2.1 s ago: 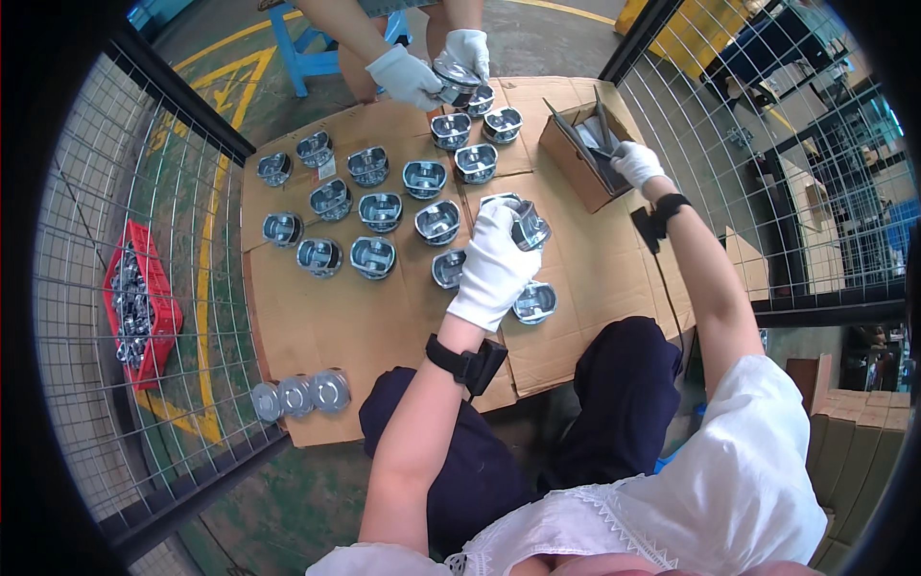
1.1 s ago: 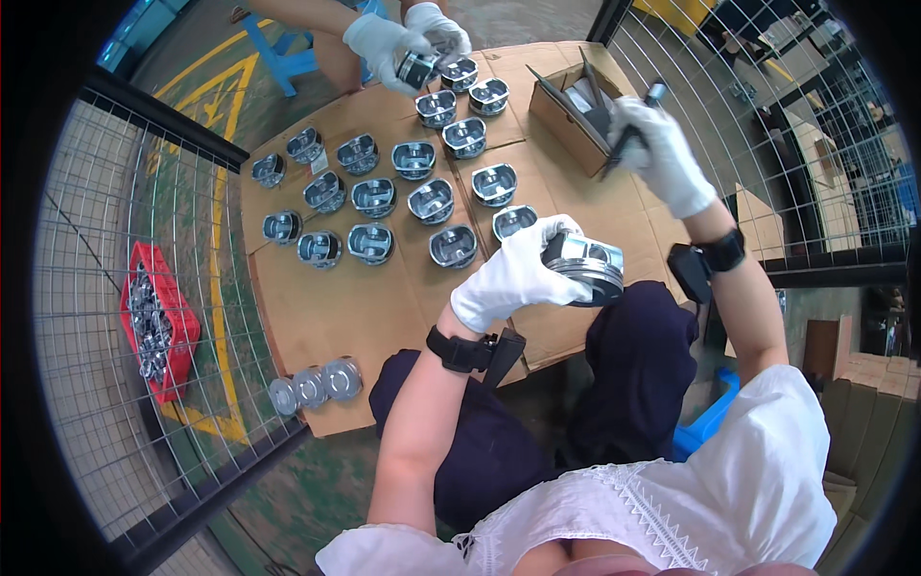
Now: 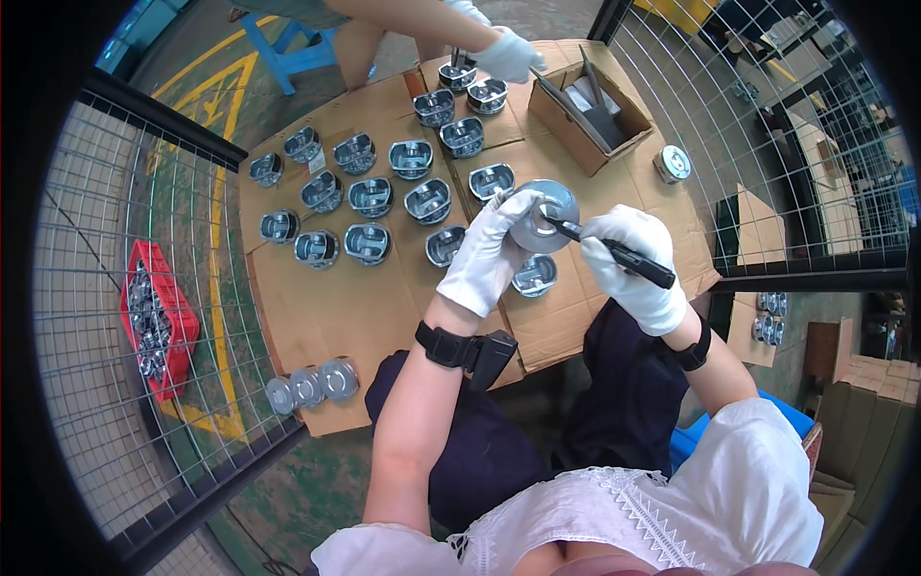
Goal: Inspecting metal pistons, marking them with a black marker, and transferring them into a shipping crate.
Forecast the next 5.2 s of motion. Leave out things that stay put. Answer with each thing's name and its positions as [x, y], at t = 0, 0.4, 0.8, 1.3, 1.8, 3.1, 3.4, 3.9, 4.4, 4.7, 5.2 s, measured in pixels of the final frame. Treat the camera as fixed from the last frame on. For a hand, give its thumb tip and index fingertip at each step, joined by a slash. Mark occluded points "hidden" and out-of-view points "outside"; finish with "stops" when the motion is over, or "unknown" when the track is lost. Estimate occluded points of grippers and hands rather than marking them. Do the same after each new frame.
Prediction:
silver metal piston: [544, 216] [548, 209] [426, 352] hidden hidden hidden hidden hidden hidden hidden hidden
black marker: [610, 251] [622, 238] [637, 199] [595, 198] [611, 208] [602, 246] [593, 210] [592, 111] hidden hidden hidden
silver metal piston: [672, 164] [672, 164] [672, 164] [672, 164] [672, 164] [672, 164] [672, 164] [680, 158] [692, 169] [683, 227] [552, 210]
left hand: [523, 198]/[533, 187] [526, 189]/[539, 179] [429, 360]/[411, 334] [214, 494]/[211, 487] [366, 477]/[381, 474] [546, 292]/[548, 289] [548, 248]/[550, 236] [551, 344]/[555, 321] [534, 185]/[544, 178] [559, 229]/[583, 250] [514, 193]/[552, 201]
right hand: [582, 242]/[589, 236] [591, 224]/[601, 226] [622, 189]/[614, 195] [572, 197]/[569, 197] [586, 205]/[584, 209] [581, 237]/[576, 253] [603, 190]/[591, 202] [656, 148]/[685, 151] [675, 163]/[712, 160] [695, 213]/[664, 191] [523, 228]/[575, 169]

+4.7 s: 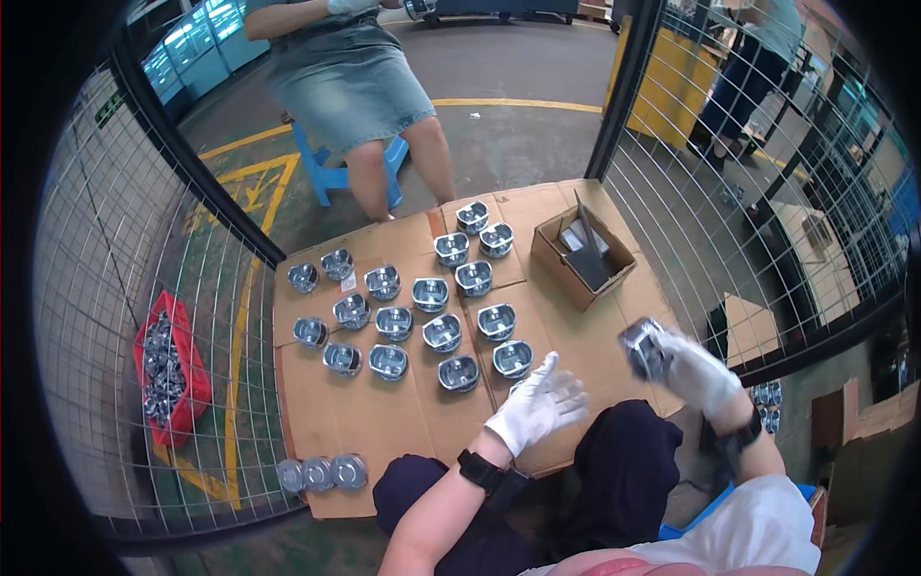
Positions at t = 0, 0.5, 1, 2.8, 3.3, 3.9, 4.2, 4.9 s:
silver metal piston: [646, 350] [542, 346] [528, 364] [520, 338] [520, 337] [530, 345] [542, 330] [536, 334]
left hand: [550, 360]/[570, 377] [512, 332]/[544, 338] [519, 350]/[529, 354] [496, 339]/[505, 332] [497, 338]/[504, 332] [511, 344]/[518, 334] [546, 360]/[541, 343] [524, 343]/[533, 338]
right hand: [657, 337]/[636, 322] [519, 360]/[564, 310] [526, 383]/[541, 318] [550, 332]/[534, 320] [550, 329]/[535, 317] [544, 348]/[545, 319] [565, 319]/[561, 302] [576, 321]/[556, 314]

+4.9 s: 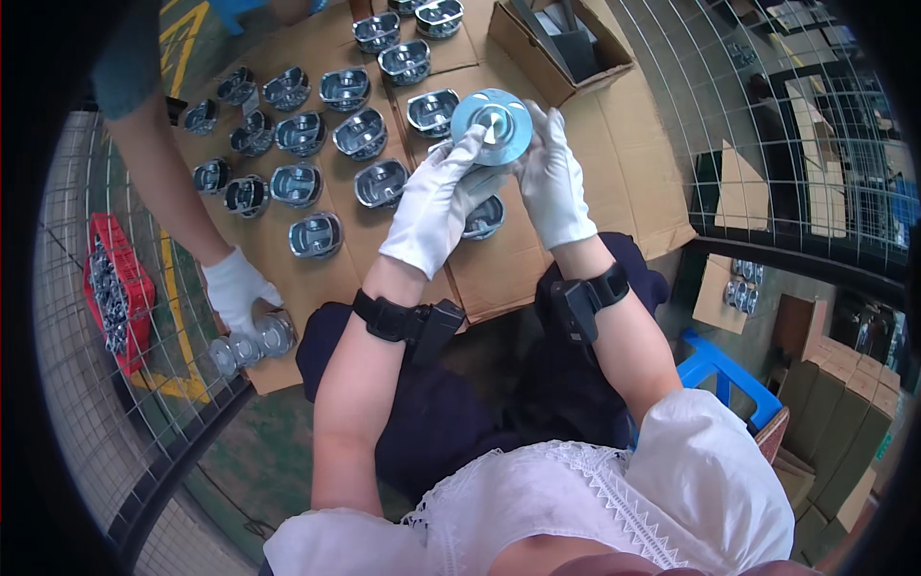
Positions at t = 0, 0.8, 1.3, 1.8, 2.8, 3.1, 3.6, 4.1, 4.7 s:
silver metal piston: [491, 128] [501, 130] [491, 131] [482, 132] [494, 130] [498, 135] [500, 128] [530, 152] [485, 173]
left hand: [472, 139]/[487, 134] [487, 163]/[473, 122] [500, 157]/[464, 113] [490, 154]/[453, 118] [491, 160]/[464, 122] [480, 160]/[462, 124] [459, 142]/[444, 126] [531, 180]/[498, 134] [473, 186]/[457, 156]
right hand: [553, 115]/[522, 106] [544, 116]/[495, 110] [532, 125]/[520, 105] [535, 120]/[472, 122] [530, 125]/[506, 109] [482, 166]/[530, 109] [497, 152]/[521, 113] [546, 127]/[504, 121] [550, 122]/[513, 99]

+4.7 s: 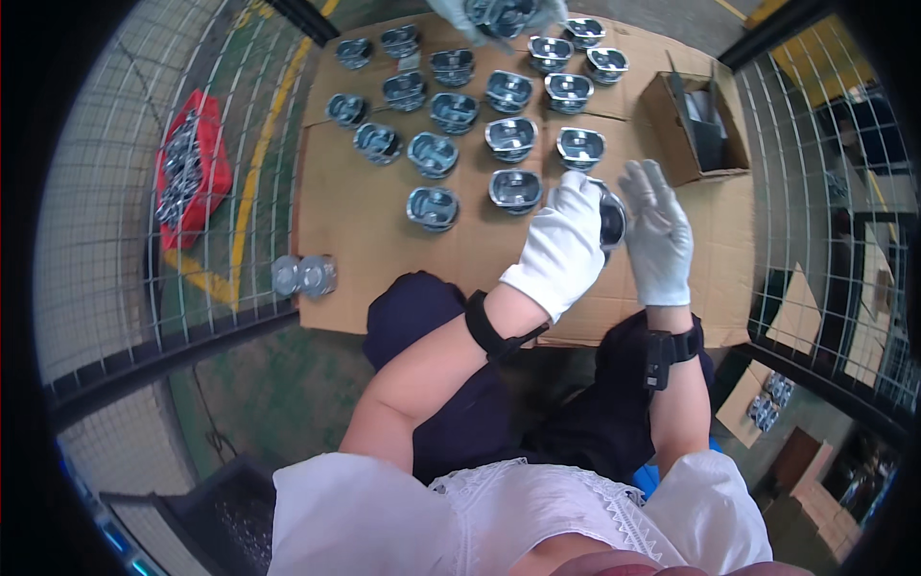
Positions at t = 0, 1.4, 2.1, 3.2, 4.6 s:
silver metal piston: [604, 217] [508, 241] stops
silver metal piston: [315, 275] [316, 278] [615, 207] [637, 192] [638, 188]
left hand: [592, 224]/[589, 195] [334, 297]/[316, 256] [595, 156]/[634, 202] [626, 200]/[616, 199] [642, 224]/[634, 189]
right hand: [670, 196]/[645, 164] [651, 199]/[625, 176] [640, 216]/[627, 207] [650, 204]/[632, 192] [649, 199]/[630, 177]

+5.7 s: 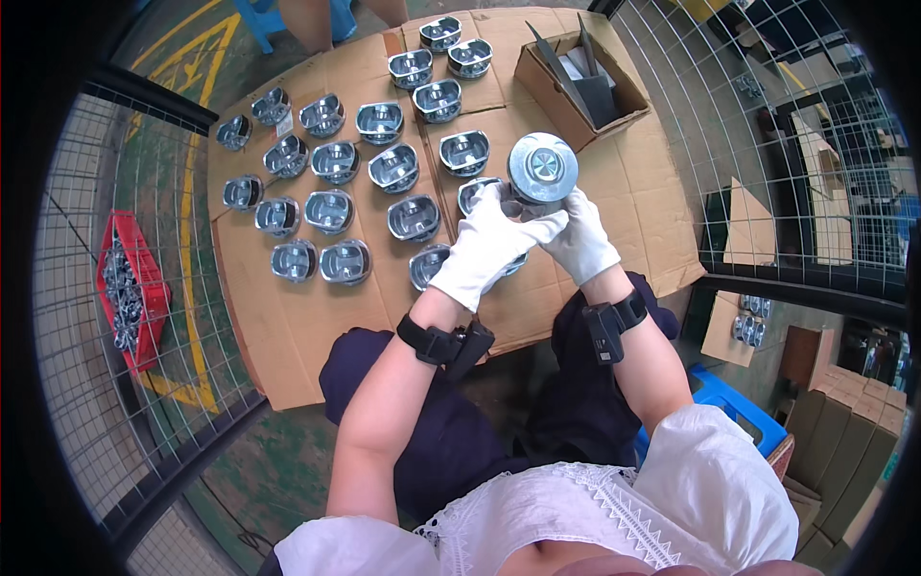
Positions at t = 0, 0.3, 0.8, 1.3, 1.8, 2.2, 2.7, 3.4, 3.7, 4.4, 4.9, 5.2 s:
silver metal piston: [543, 170] [537, 169] [535, 174] [536, 166] [521, 170] [509, 175] [529, 168] [529, 172] [533, 171] [534, 167] [566, 198] [570, 202]
left hand: [564, 217]/[524, 196] [522, 187]/[519, 184] [529, 205]/[522, 162] [515, 200]/[507, 159] [529, 194]/[493, 146] [518, 195]/[492, 155] [530, 199]/[505, 159] [501, 197]/[491, 159] [492, 199]/[479, 164] [475, 176]/[465, 167] [557, 224]/[544, 173] [557, 227]/[552, 180]
right hand: [558, 175]/[532, 170] [566, 178]/[537, 166] [544, 174]/[506, 167] [579, 154]/[525, 148] [556, 170]/[549, 150] [550, 168]/[511, 162] [575, 154]/[511, 158] [505, 204]/[551, 156] [504, 201]/[556, 156] [521, 182]/[555, 156] [580, 171]/[551, 164] [580, 166]/[553, 157]

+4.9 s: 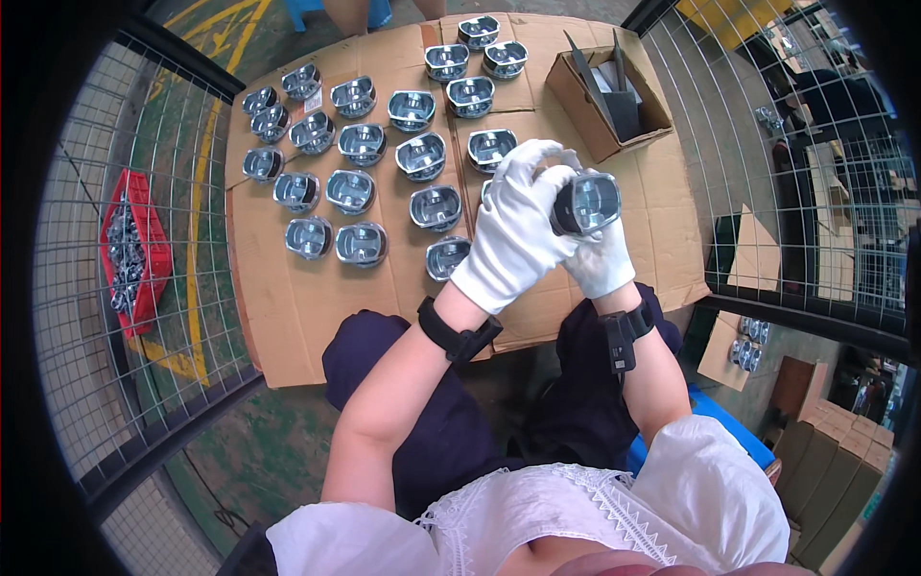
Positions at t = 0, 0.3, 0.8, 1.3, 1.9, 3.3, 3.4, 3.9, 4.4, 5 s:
silver metal piston: [587, 203] [591, 207] [577, 198] [552, 206] [484, 305] [462, 292] stops
left hand: [578, 226]/[570, 176] [577, 229]/[578, 183] [558, 219]/[553, 169] [537, 207]/[534, 184] [476, 291]/[473, 289] [466, 265]/[461, 261] [468, 277]/[462, 266] [462, 266]/[444, 249] [451, 276]/[435, 262] [454, 281]/[440, 271]
right hand: [602, 178]/[576, 168] [603, 174]/[578, 162] [615, 166]/[581, 148] [587, 170]/[544, 160] [507, 240]/[495, 234] [508, 237]/[506, 213] stops

